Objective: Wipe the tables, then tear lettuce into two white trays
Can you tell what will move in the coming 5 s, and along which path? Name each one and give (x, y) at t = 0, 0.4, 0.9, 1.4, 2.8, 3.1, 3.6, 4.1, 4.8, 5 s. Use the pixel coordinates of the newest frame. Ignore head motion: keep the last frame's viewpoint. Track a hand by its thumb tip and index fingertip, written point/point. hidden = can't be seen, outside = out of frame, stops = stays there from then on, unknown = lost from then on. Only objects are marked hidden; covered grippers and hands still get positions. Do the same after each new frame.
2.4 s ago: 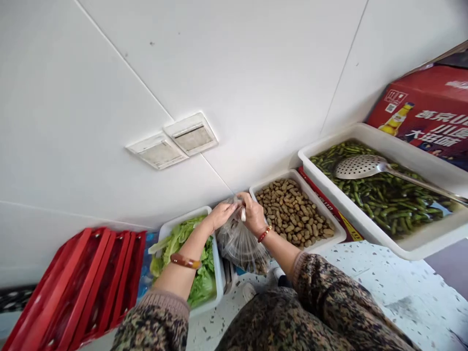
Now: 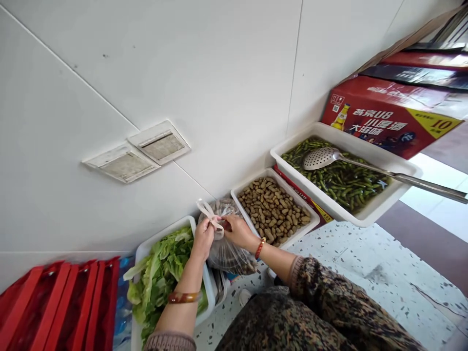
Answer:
clear plastic bag of food: (230, 246) (228, 243) (236, 255) (239, 254) (233, 245) stops
white tray full of lettuce: (168, 281) (168, 281) (168, 281) (168, 281) (168, 281) (168, 281) (168, 281) (168, 281) (168, 281) (171, 294)
left hand: (218, 218)/(220, 220) (207, 215)/(210, 215) (221, 228)/(228, 220) (213, 229)/(215, 224) (221, 221)/(225, 219) (222, 222)/(225, 221) (220, 222)/(224, 223) (159, 248)/(160, 241) (138, 330)/(139, 318) (143, 329)/(142, 317)
right hand: (223, 228)/(221, 219) (221, 225)/(216, 229) (221, 233)/(221, 232) (219, 228)/(221, 230) (227, 216)/(225, 216) (227, 217)/(226, 218) (230, 226)/(227, 230) (234, 233)/(223, 217) (208, 299)/(206, 285) (202, 293)/(207, 281)

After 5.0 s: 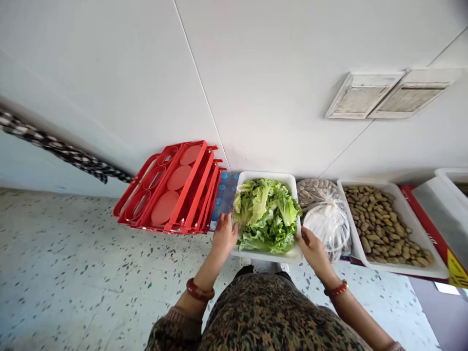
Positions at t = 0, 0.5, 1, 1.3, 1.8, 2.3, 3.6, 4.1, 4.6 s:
white tray full of lettuce: (266, 216) (264, 216) (267, 218) (266, 219) (267, 218) (338, 250) outside outside outside
right hand: (297, 235)/(295, 228) (299, 229)/(297, 224) (299, 229)/(300, 225) (298, 237)/(301, 225) (302, 238)/(304, 223) outside/(459, 266) outside outside outside

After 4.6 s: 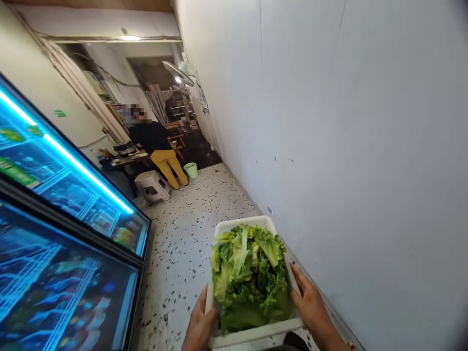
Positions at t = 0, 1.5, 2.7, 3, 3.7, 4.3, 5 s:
white tray full of lettuce: (251, 280) (202, 142) (191, 131) (190, 129) (185, 126) (180, 124) (180, 122)
right hand: (289, 289)/(287, 264) (210, 142)/(212, 142) (197, 130)/(197, 130) (194, 128)/(196, 128) (189, 125)/(189, 126) (183, 124)/(184, 125) (183, 121)/(183, 122)

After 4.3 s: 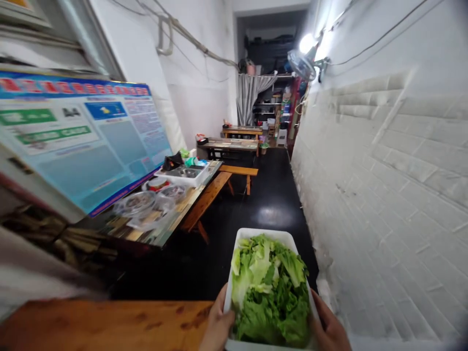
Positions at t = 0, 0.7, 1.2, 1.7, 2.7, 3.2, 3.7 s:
white tray full of lettuce: (269, 290) (271, 176) (284, 153) (278, 142) (257, 133) (247, 137) (246, 138)
left hand: (238, 315)/(237, 281) (265, 174)/(259, 175) (279, 146)/(277, 147) (276, 138)/(272, 139) (259, 130)/(256, 132) (251, 134)/(248, 136) (252, 135)/(251, 136)
right hand: (307, 312)/(305, 291) (287, 174)/(286, 174) (294, 151)/(294, 153) (286, 139)/(285, 139) (262, 131)/(260, 130) unknown

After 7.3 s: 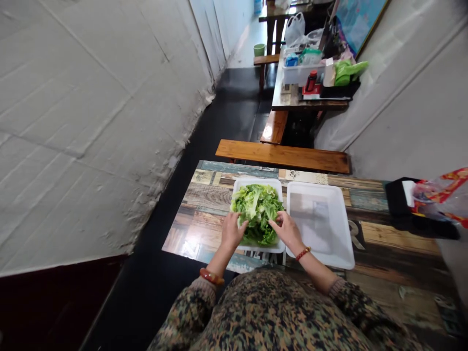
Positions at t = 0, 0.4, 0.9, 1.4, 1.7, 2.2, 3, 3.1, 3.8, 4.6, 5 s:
left hand: (245, 222)/(242, 216) (242, 216)/(243, 220) (235, 208)/(237, 218) unknown
right hand: (272, 221)/(275, 215) (278, 215)/(279, 216) (276, 211)/(274, 206) (274, 207)/(274, 206) (275, 206)/(275, 205) (264, 208)/(265, 205) (269, 211)/(272, 202) (272, 208)/(273, 202) (269, 213)/(267, 209) (271, 214)/(270, 215) (268, 218)/(267, 213)

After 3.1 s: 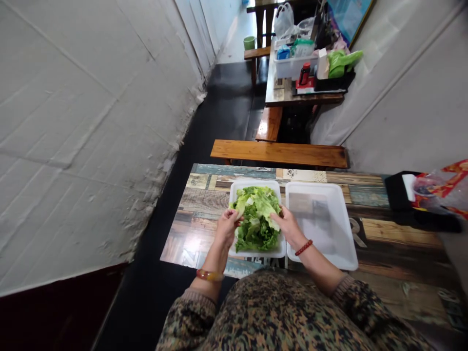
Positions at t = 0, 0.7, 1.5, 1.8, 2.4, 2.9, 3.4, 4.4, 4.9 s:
green lettuce leaf: (266, 209) (258, 218) (266, 220) (265, 219) (268, 216) (273, 215) (278, 212) (304, 195) (292, 195)
left hand: (240, 210)/(235, 214) (261, 230)/(259, 222) (262, 233)/(260, 223) (266, 229)/(259, 218) unknown
right hand: (270, 214)/(271, 207) (268, 220)/(265, 216) (270, 221)/(269, 222) (267, 226)/(266, 220) (282, 221)/(278, 214) (273, 233)/(266, 213) (286, 226)/(275, 218) (304, 204)/(304, 201) (294, 203)/(294, 199)

